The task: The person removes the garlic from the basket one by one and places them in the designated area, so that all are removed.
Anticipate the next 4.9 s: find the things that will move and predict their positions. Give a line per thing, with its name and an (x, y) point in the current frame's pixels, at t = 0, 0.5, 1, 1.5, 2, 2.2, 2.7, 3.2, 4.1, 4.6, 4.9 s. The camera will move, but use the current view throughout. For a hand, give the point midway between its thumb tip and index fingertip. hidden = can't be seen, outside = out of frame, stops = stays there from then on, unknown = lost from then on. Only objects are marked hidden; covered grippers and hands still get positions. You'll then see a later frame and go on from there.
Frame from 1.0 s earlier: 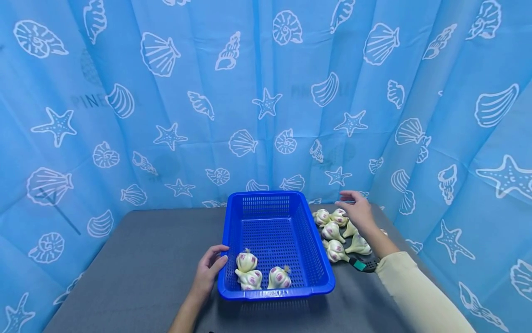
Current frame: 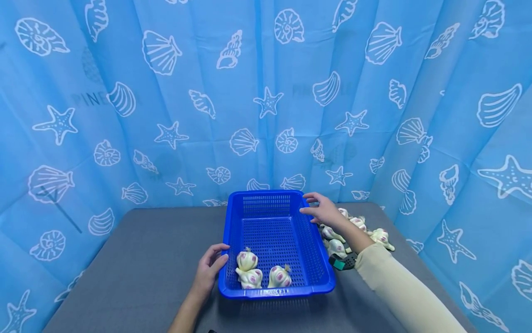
white and purple garlic bulb: (279, 277) (279, 277) (279, 277) (279, 277) (279, 277) (279, 279) (280, 279) (280, 269) (290, 241) (305, 227) (317, 221)
right hand: (307, 203) (290, 213) (276, 234) (271, 257) (274, 273) (277, 277) (279, 277) (281, 262) (294, 233) (310, 219) (323, 213)

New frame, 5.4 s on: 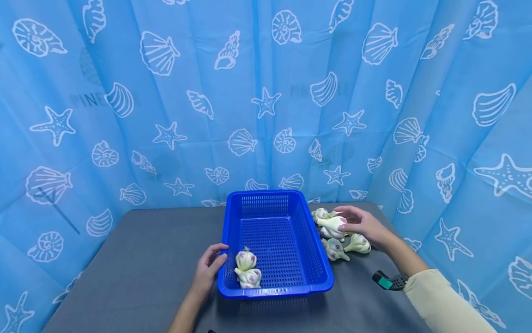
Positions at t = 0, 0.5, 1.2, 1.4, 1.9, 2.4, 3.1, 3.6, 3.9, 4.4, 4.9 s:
white and purple garlic bulb: (334, 226) (345, 246) (350, 264) stops
right hand: (342, 219) (351, 238) (351, 256) (350, 259) (347, 262) (348, 255) (329, 224) (303, 216) (291, 215) (276, 222) (260, 235)

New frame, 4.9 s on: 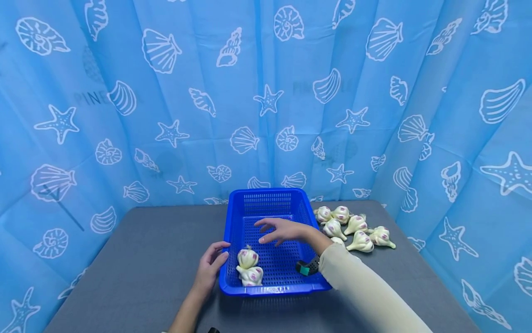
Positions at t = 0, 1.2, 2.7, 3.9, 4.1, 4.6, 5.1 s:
white and purple garlic bulb: (247, 258) (247, 259) (270, 226) (326, 213) (340, 218) (365, 239) (382, 254)
right hand: (262, 233) (248, 257) (277, 221) (338, 211) (350, 217) (379, 236) (393, 253)

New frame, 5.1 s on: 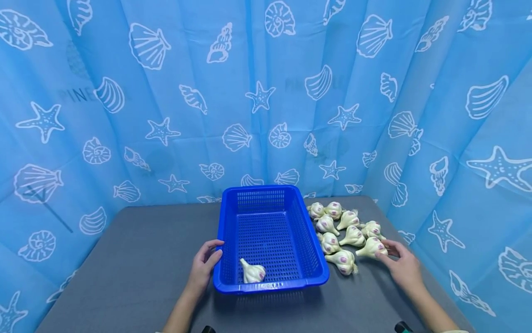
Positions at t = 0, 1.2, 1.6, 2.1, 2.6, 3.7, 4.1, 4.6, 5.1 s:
right hand: (384, 247) (380, 247) (370, 235) (348, 227) (320, 224) (267, 242) (254, 253) (246, 266) (253, 273)

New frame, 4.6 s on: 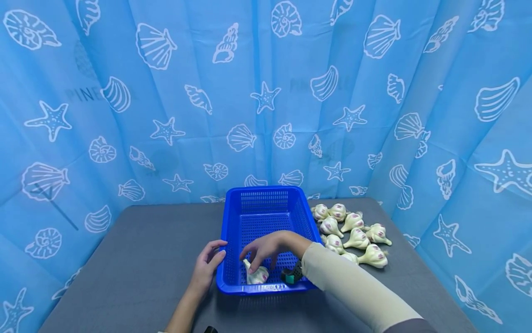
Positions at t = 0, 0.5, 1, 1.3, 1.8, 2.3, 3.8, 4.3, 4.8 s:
white and purple garlic bulb: (257, 274) (257, 274) (262, 274) (264, 268) (274, 250) (288, 237) (356, 217) (378, 230) (392, 245)
right hand: (249, 267) (256, 273) (261, 275) (264, 268) (271, 249) (288, 238) (360, 211) (385, 225) (400, 242)

